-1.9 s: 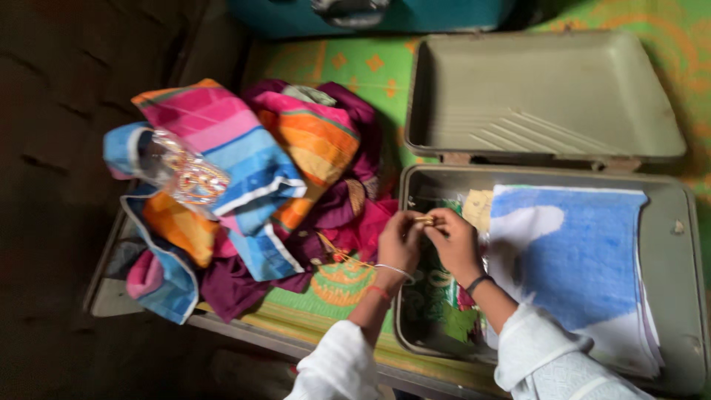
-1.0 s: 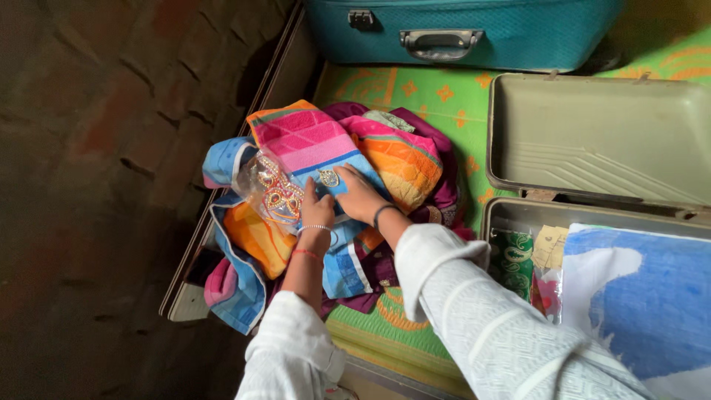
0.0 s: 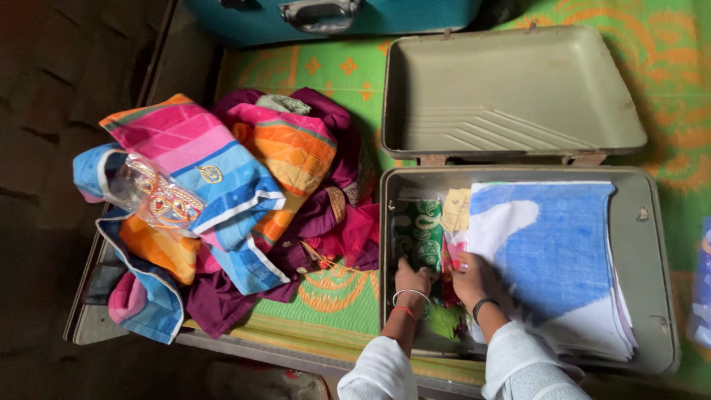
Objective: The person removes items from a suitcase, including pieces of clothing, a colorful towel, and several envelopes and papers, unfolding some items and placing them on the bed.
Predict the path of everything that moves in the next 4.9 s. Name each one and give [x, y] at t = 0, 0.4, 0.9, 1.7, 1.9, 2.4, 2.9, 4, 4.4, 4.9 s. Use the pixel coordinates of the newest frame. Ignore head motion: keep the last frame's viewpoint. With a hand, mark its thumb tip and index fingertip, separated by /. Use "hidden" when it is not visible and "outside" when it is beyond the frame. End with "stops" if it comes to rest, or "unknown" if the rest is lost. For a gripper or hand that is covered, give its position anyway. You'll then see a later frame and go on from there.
red foil henna cone: hidden hidden hidden [409, 254] [409, 254] [292, 255] [209, 191] [180, 212] stops
clear plastic cone wrapper: hidden hidden hidden [461, 252] [449, 248] [322, 242] [217, 178] [172, 158] stops
blue and white painted cloth: [544, 264] [544, 264] [544, 264] [544, 264] [544, 264] [544, 264] [544, 264] [544, 264] [544, 264] [539, 283]
left hand: [425, 268]/[404, 256] [444, 276]/[428, 269] [454, 281]/[445, 279] [414, 270]/[411, 267] [410, 263]/[413, 263] [312, 261]/[315, 262] [238, 200]/[237, 197] [364, 204]/[356, 198] [480, 281]/[459, 267] [472, 301]/[447, 290]
right hand: [450, 266]/[455, 251] [495, 284]/[499, 272] [463, 290]/[463, 270] [460, 265]/[465, 264] [451, 257]/[455, 261] [339, 261]/[334, 263] [246, 201]/[245, 199] [381, 246]/[372, 214] [535, 309]/[547, 281] [552, 330]/[592, 309]

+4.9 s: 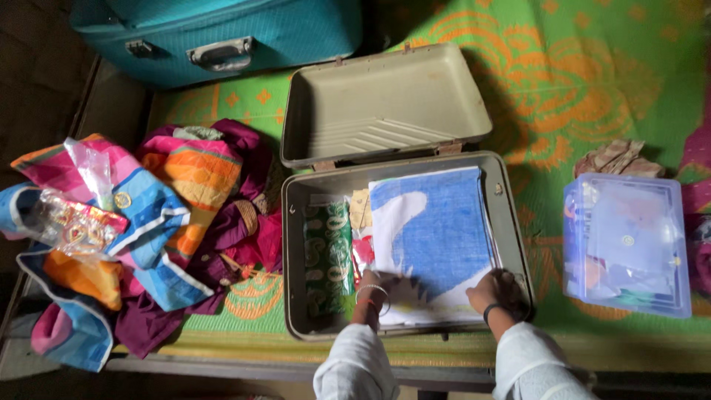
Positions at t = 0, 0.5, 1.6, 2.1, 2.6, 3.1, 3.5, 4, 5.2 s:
blue and white painted cloth: [433, 244] [439, 244] [303, 227] [26, 248] [61, 250] [115, 245] [37, 148] [94, 200] outside
left hand: [402, 279]/[382, 274] [404, 274]/[401, 281] [251, 228]/[273, 213] outside outside outside outside unknown
right hand: [471, 293]/[502, 269] [477, 294]/[503, 270] [334, 173]/[343, 155] outside/[57, 176] outside unknown

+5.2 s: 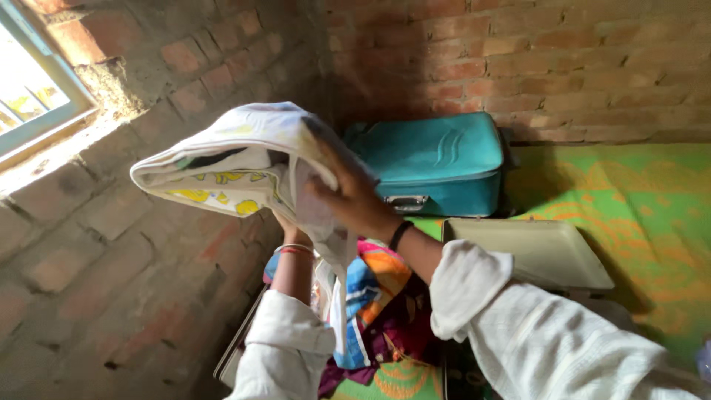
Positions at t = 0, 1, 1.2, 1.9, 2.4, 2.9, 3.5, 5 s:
blue and white painted cloth: [256, 167] [329, 248] stops
red foil henna cone: hidden hidden hidden hidden [492, 364] [487, 355] [483, 345] [421, 314]
pink flower in plastic wrap: hidden hidden hidden [489, 368] [489, 368] [489, 368] [490, 346] [419, 304]
left hand: [296, 191]/[305, 184] [335, 239]/[340, 236] [375, 253]/[379, 252] [480, 320]/[473, 322] [484, 361]/[478, 359] [483, 367]/[476, 362] [484, 347]/[483, 347] [411, 313]/[401, 309]
right hand: [314, 186]/[319, 137] [367, 261]/[368, 243] [404, 276]/[405, 259] [518, 330]/[517, 317] [511, 374]/[511, 365] [492, 364]/[504, 346] [493, 340]/[492, 340] [432, 311]/[429, 309]

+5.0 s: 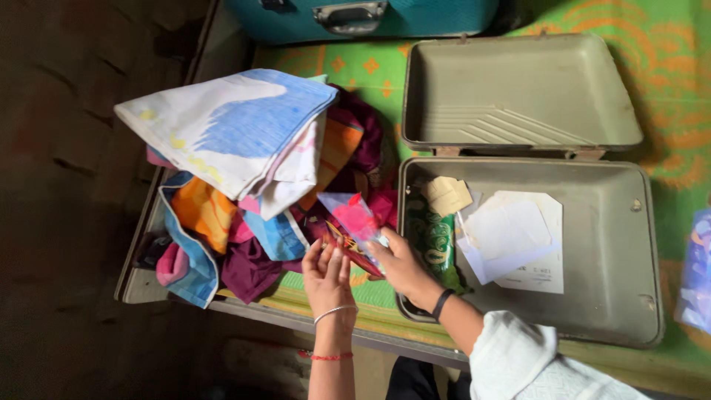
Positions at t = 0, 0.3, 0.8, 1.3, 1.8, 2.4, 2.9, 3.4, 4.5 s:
red foil henna cone: [351, 250] [276, 211] [199, 160] [211, 146] stops
pink flower in plastic wrap: [358, 220] [295, 195] [240, 141] [235, 164] [244, 137] stops
tan folded paper pieces: [447, 196] [447, 196] [447, 196] [447, 196] [447, 196] [428, 201] [445, 199] [459, 201] [475, 250]
left hand: [334, 251]/[323, 242] [300, 233]/[290, 215] [219, 181]/[202, 174] [217, 191]/[194, 185] [329, 190]/[281, 184] [437, 212]/[420, 192] [443, 205]/[434, 194] [450, 201]/[441, 190] [479, 245]/[471, 231]
right hand: [368, 242]/[366, 236] [299, 212]/[294, 204] [238, 168]/[242, 144] [241, 191]/[240, 162] [360, 194]/[364, 183] [444, 233]/[447, 222] [446, 214]/[447, 197] [459, 208]/[457, 195] [518, 244]/[530, 229]

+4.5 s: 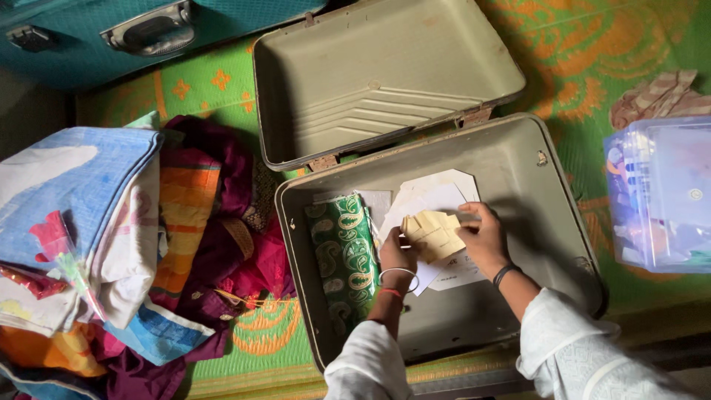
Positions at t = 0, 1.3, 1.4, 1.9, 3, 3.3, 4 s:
tan folded paper pieces: [432, 234] [432, 236] [432, 235] [422, 256] [378, 260] [381, 256] [372, 261]
small white paper: [435, 202] [445, 211] [447, 211] [438, 238] [381, 235] [382, 230] [363, 250]
cream folded paper: hidden [411, 205] [411, 205] [411, 205] [415, 210] [450, 192] [403, 231]
left hand: [421, 244]/[407, 231] [431, 244]/[400, 238] [431, 245]/[406, 240] [419, 261]/[406, 261] [375, 272]/[367, 266] [376, 269]/[369, 262] [383, 268]/[377, 255]
right hand: [456, 230]/[461, 209] [447, 236]/[466, 212] [448, 234]/[464, 215] [445, 245]/[456, 232] [433, 223]/[432, 206] [472, 200]/[479, 194] [431, 237]/[437, 228]

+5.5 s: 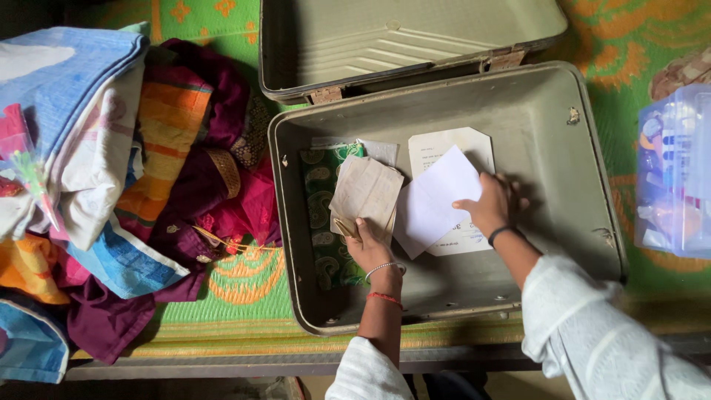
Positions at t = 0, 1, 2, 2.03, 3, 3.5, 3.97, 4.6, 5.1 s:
tan folded paper pieces: [344, 227] hidden [368, 210] [368, 210] hidden hidden hidden hidden hidden
cream folded paper: [367, 196] [370, 191] hidden hidden [348, 211] [341, 207] [316, 213] [458, 189] [393, 178]
white folded sheet: [437, 201] [418, 182] [413, 196] [413, 196] [388, 191] [378, 187] [353, 187] [411, 167] [242, 214]
printed document with cut corners: [458, 183] [458, 183] [458, 183] [458, 183] [457, 191] [465, 179] [484, 172] [464, 156] [337, 237]
left hand: [359, 220]/[366, 218] [378, 216]/[390, 203] [400, 215]/[402, 209] [400, 215]/[402, 209] [381, 226]/[371, 216] [375, 222]/[360, 208] [354, 227]/[357, 227] [390, 218]/[384, 213] [337, 232]/[316, 217]
right hand: [456, 205]/[479, 188] [412, 239]/[398, 215] [458, 213]/[450, 207] [460, 213]/[451, 208] [475, 214]/[509, 183] [498, 186]/[507, 180] [506, 198]/[512, 189] [449, 205]/[449, 184] [367, 206]/[375, 170]

